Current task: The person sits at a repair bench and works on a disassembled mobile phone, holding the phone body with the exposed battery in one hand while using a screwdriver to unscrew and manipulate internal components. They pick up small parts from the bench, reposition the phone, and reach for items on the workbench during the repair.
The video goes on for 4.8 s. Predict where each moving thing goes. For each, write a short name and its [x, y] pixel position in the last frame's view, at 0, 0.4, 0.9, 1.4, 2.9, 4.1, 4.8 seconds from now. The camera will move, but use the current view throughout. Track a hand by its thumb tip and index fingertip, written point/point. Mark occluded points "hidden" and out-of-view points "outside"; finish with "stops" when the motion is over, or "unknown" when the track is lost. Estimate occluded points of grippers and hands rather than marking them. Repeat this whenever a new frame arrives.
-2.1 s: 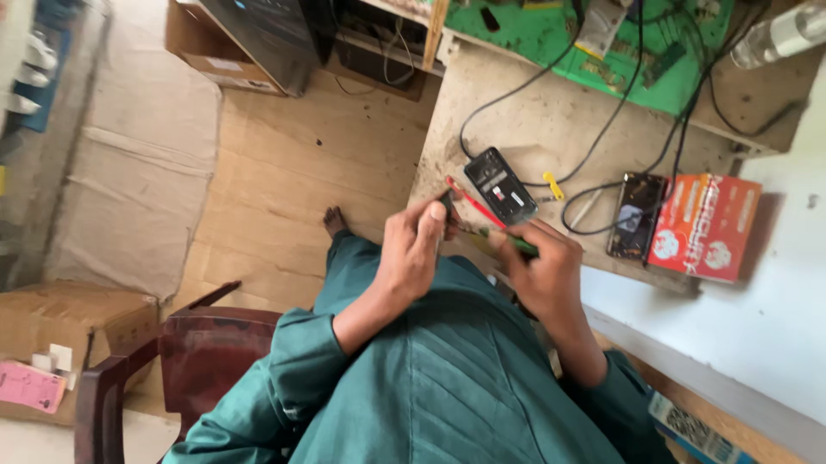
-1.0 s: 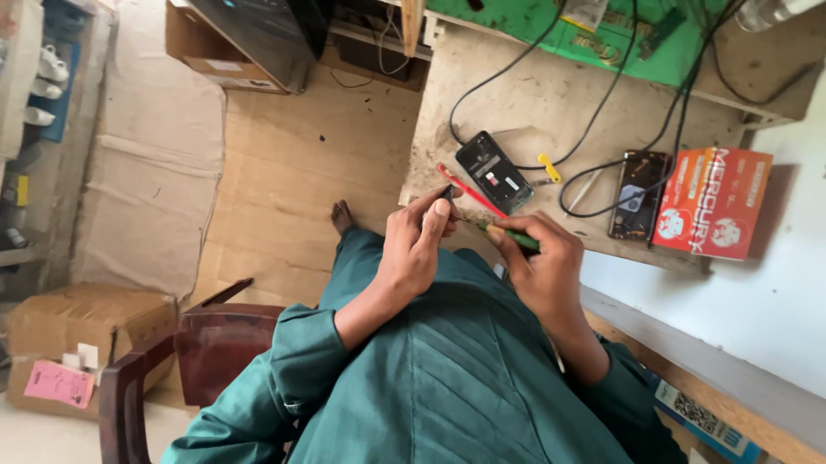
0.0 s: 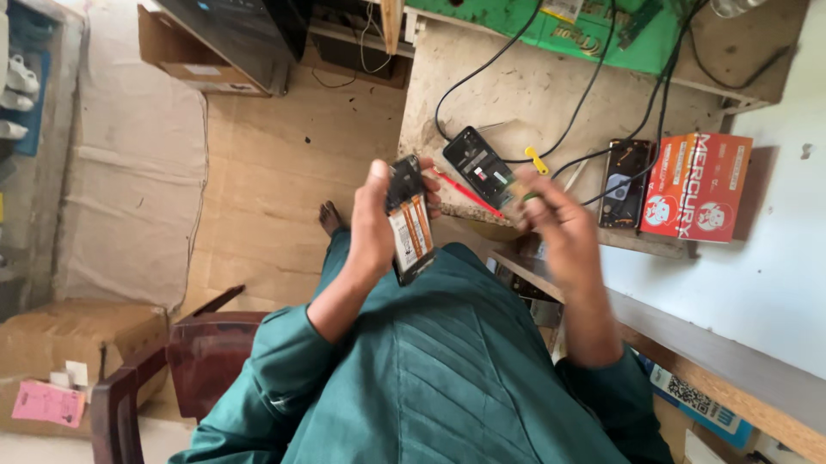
opened phone body with exposed battery: [410, 222] [406, 244] [404, 239] [406, 240] [349, 187] [91, 67] [69, 74]
green and yellow screwdriver: [527, 196] [522, 192] [500, 195] [512, 189] [397, 145] [101, 74] [89, 75]
left hand: [375, 164]/[428, 164] [357, 177]/[431, 179] [346, 174]/[431, 171] [348, 172]/[432, 181] [359, 162]/[374, 149] [102, 72]/[104, 52] [77, 78]/[81, 59]
right hand: [528, 202]/[523, 176] [510, 194]/[514, 187] [499, 194]/[496, 186] [483, 186]/[487, 188] [405, 157]/[405, 136] [105, 87]/[102, 59] [83, 76]/[97, 69]

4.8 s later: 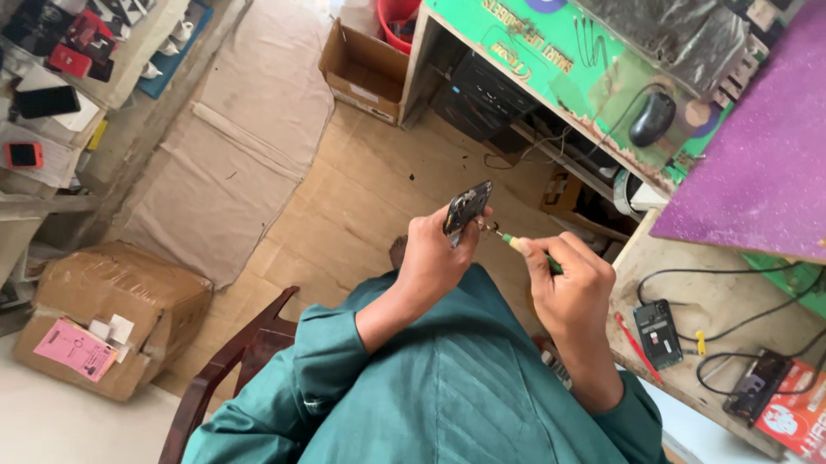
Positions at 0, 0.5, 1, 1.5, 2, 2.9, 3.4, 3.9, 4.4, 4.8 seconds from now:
opened phone body with exposed battery: [466, 211] [472, 211] [494, 217] [508, 228] [556, 264] [638, 356] [637, 411] [647, 428] [658, 426] [647, 421]
green and yellow screwdriver: [519, 245] [525, 243] [549, 261] [567, 267] [618, 301] [743, 387] [662, 355] [641, 337] [725, 424] [686, 403]
left hand: [475, 220]/[484, 206] [483, 219]/[491, 208] [505, 228]/[514, 218] [517, 238]/[526, 229] [565, 273]/[574, 258] [654, 359]/[657, 353] [653, 392]/[662, 370] [622, 365]/[681, 392] [631, 367]/[694, 392] [638, 367]/[679, 402]
right hand: [515, 244]/[529, 243] [519, 242]/[531, 239] [537, 260]/[550, 257] [560, 267]/[571, 264] [616, 301]/[624, 297] [749, 398]/[752, 369] [652, 350]/[658, 345] [640, 334]/[643, 327] [704, 415]/[710, 415] [670, 399]/[674, 395]

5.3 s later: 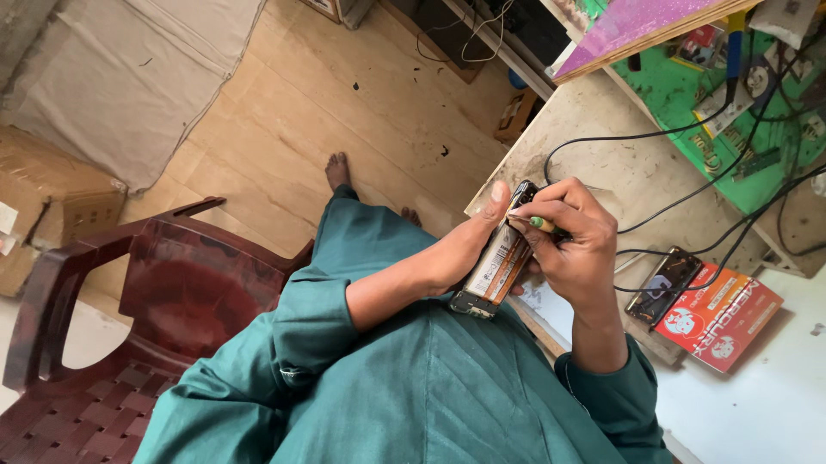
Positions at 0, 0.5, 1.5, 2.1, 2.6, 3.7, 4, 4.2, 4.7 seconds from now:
opened phone body with exposed battery: [497, 255] [506, 259] [509, 243] [517, 198] [515, 201] [519, 210] stops
green and yellow screwdriver: [541, 224] [564, 219] [614, 230] [562, 261] stops
left hand: [493, 186]/[540, 246] [509, 189]/[553, 240] [534, 216]/[546, 232] [517, 218]/[525, 161] [516, 218]/[521, 155] [528, 224]/[530, 172] [521, 226]/[523, 177] [523, 224]/[530, 175] [520, 226]/[524, 181]
right hand: [516, 221]/[519, 209] [525, 222]/[531, 210] [613, 242]/[625, 215] [559, 264]/[572, 247] [556, 261]/[569, 246] [564, 255]/[572, 255] stops

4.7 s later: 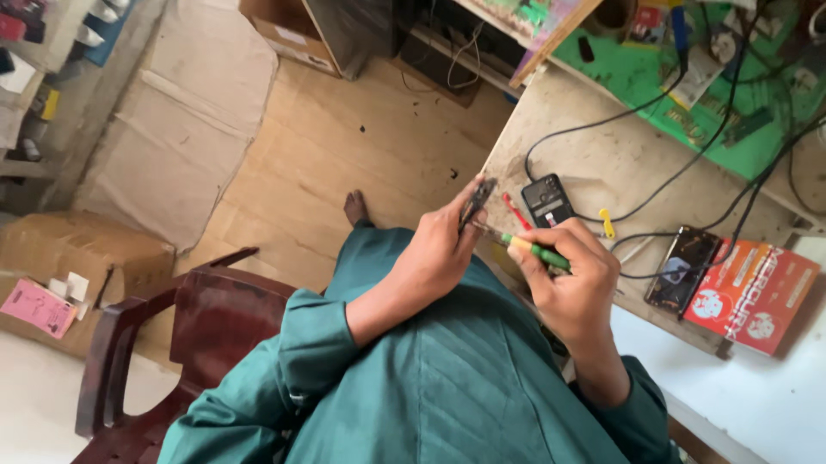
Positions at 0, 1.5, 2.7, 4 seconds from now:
opened phone body with exposed battery: [475, 204] [479, 220] [459, 285] [374, 273]
green and yellow screwdriver: [523, 245] [526, 263] [561, 246] [387, 181]
left hand: [482, 217]/[481, 176] [480, 237]/[480, 197] [420, 216]/[472, 213] [327, 178]/[411, 181]
right hand: [517, 239]/[528, 235] [518, 255]/[523, 250] [549, 243]/[554, 235] [370, 198]/[374, 192]

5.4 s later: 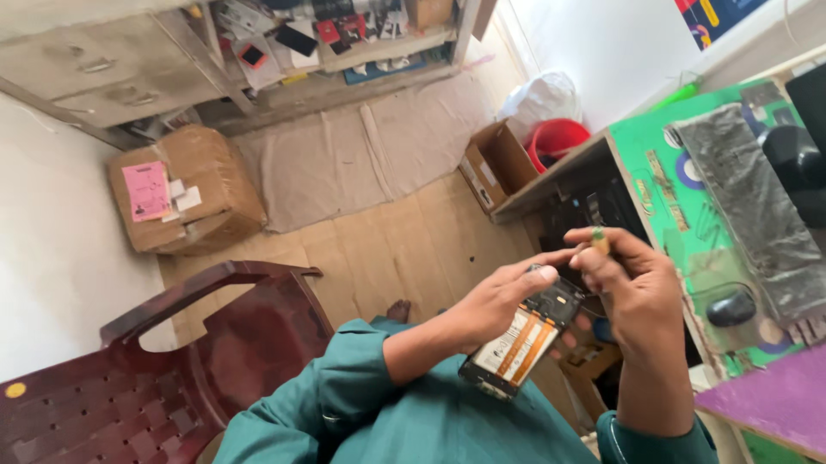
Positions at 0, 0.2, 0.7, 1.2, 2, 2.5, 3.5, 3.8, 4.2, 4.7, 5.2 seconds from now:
opened phone body with exposed battery: [523, 335] [533, 330] [558, 314] [573, 279] [573, 283] [566, 289] [529, 307] [515, 308] [495, 307] [496, 310] [524, 322]
green and yellow screwdriver: [599, 241] [650, 269] [630, 333] [620, 338] [624, 338] [621, 335] [564, 348] [549, 345] [524, 346] [520, 350] [557, 364]
left hand: [549, 269]/[582, 258] [555, 265]/[590, 256] [584, 274]/[608, 265] [591, 281]/[604, 258] [592, 285]/[607, 261] [584, 290]/[595, 275] [541, 309]/[550, 300] [525, 311]/[533, 303] [507, 309]/[514, 301] [505, 313]/[514, 304] [534, 327]/[543, 315]
right hand: [588, 255]/[577, 241] [655, 269]/[645, 242] [629, 342]/[648, 329] [618, 344]/[635, 330] [629, 342]/[637, 335] [624, 331]/[633, 331] [564, 341]/[569, 342] [547, 335]/[552, 335] [522, 335]/[525, 337] [515, 342]/[520, 340] [547, 354]/[553, 352]

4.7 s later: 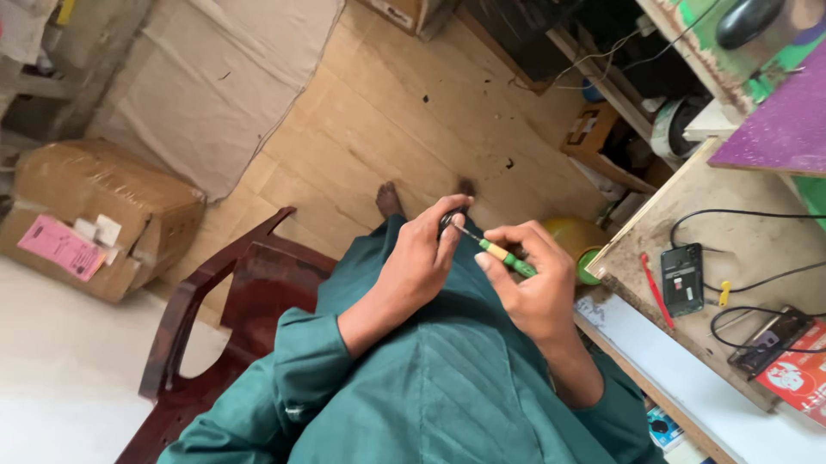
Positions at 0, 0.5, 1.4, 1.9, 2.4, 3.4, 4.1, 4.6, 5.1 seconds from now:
opened phone body with exposed battery: [450, 219] [489, 217] [467, 185] [413, 201] [395, 189] [346, 184] [296, 230] [295, 234] [309, 216]
green and yellow screwdriver: [498, 251] [545, 248] [536, 185] [482, 175] [490, 119] [381, 115] [461, 94] [449, 138] [404, 133]
small silver phone part: hidden hidden hidden hidden [481, 107] [356, 125] hidden hidden hidden
left hand: [461, 218]/[467, 197] [501, 218]/[506, 193] [483, 185]/[472, 153] [413, 169]/[428, 162] [386, 176]/[410, 182] [324, 169]/[348, 151] [216, 173]/[306, 118] [208, 141]/[319, 105] [241, 127]/[332, 108]
right hand: [487, 245]/[493, 239] [529, 244]/[536, 235] [537, 189]/[523, 174] [469, 163]/[473, 164] [479, 113]/[486, 111] [355, 124]/[355, 118] [438, 57]/[401, 81] [442, 115]/[421, 122] [353, 113]/[360, 116]

